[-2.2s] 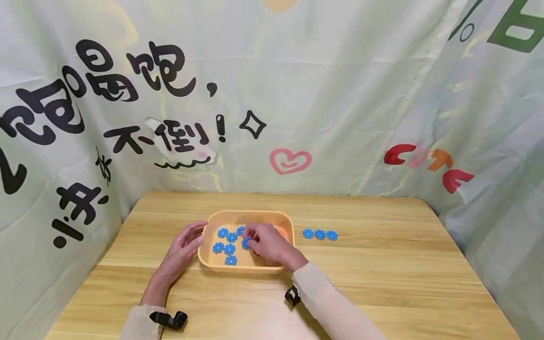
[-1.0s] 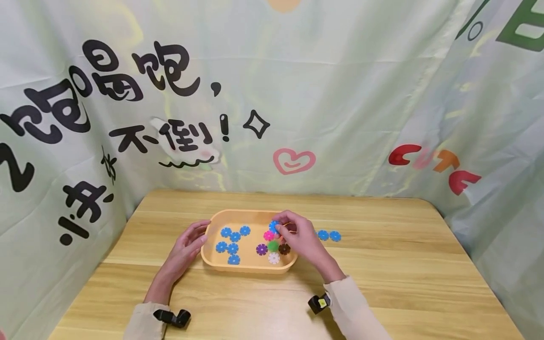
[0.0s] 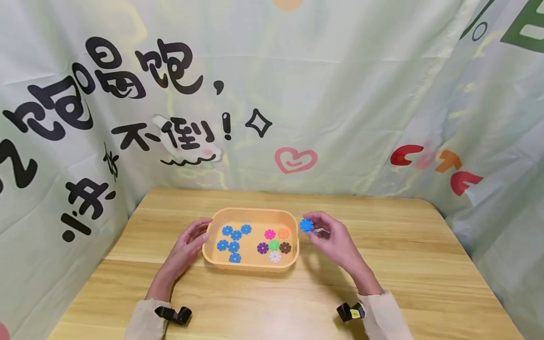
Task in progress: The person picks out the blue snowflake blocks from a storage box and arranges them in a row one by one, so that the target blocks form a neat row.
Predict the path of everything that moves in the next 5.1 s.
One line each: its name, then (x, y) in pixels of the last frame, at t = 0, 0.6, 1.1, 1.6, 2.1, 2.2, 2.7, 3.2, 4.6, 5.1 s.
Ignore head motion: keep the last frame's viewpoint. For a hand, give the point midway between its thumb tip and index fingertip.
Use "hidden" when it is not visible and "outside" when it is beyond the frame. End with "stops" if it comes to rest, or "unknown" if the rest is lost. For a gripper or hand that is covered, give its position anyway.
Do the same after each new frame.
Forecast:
blue snowflake block: (306, 225) (330, 222) (343, 224) (347, 232) (349, 236) (348, 236) (348, 237) (349, 236) hidden (348, 237)
right hand: (310, 227) (334, 223) (347, 224) (353, 234) (354, 238) (353, 238) (354, 239) (353, 239) (314, 225) (283, 231)

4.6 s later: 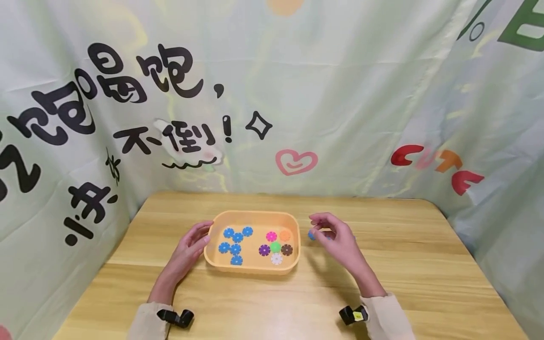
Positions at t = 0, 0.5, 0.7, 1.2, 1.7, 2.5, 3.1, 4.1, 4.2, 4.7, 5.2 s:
blue snowflake block: (235, 249) (235, 249) (235, 249) (235, 249) (235, 249) (236, 249) (239, 244) (262, 230) (267, 230) (295, 230) (316, 226)
right hand: (315, 226) (284, 232) (272, 236) (249, 243) (239, 249) (238, 251) (242, 243) (264, 233) (269, 232) (298, 232) (320, 227)

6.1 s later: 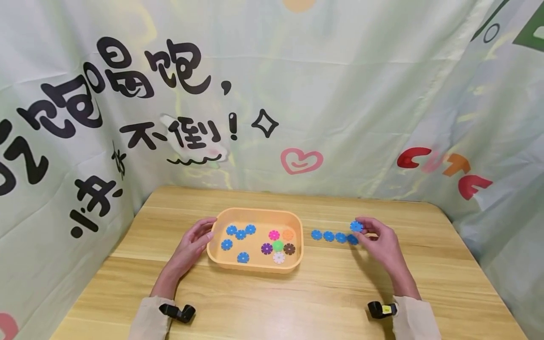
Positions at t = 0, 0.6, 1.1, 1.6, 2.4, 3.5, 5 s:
blue snowflake block: (357, 227) (366, 237) (366, 240) (366, 242) hidden (367, 242) (367, 242)
right hand: (360, 227) (371, 238) (371, 243) (371, 242) (350, 227) (285, 238) (246, 259)

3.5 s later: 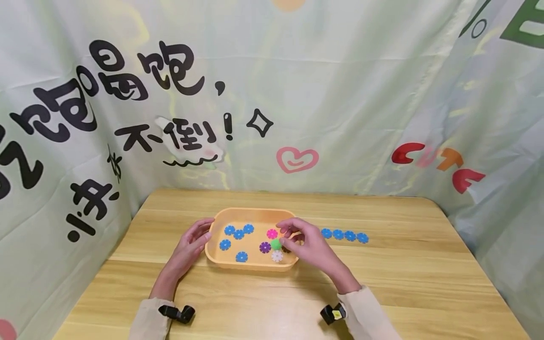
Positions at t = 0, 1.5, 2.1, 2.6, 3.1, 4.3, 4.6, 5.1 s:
blue snowflake block: (241, 257) (241, 257) (243, 254) (248, 241) (261, 234) (299, 231) (311, 231) (332, 227)
right hand: (282, 236) (245, 258) (247, 253) (250, 240) (263, 234) (302, 233) (314, 233) (336, 229)

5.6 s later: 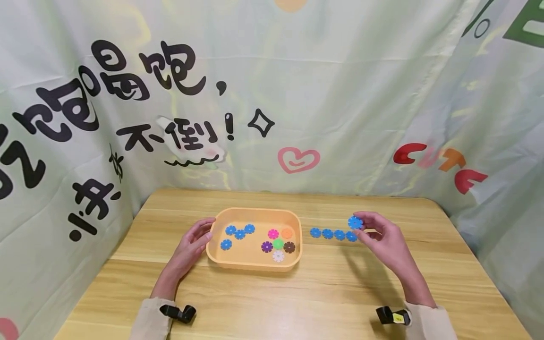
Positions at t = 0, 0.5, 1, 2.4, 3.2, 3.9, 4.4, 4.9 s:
blue snowflake block: (355, 223) (372, 224) (379, 231) (376, 239) stops
right hand: (360, 225) (376, 225) (384, 232) (382, 241) (382, 234) (356, 227) (334, 231) (306, 230)

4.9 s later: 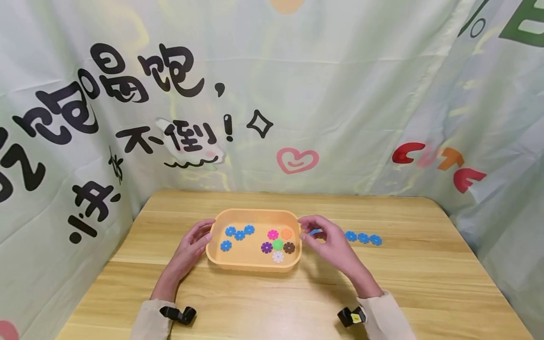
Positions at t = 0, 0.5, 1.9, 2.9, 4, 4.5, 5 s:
blue snowflake block: (249, 230) (249, 230) (249, 233) (252, 238) (255, 233) (268, 232) (278, 233)
right hand: (305, 230) (279, 227) (253, 236) (253, 240) (258, 232) (269, 233) (280, 237)

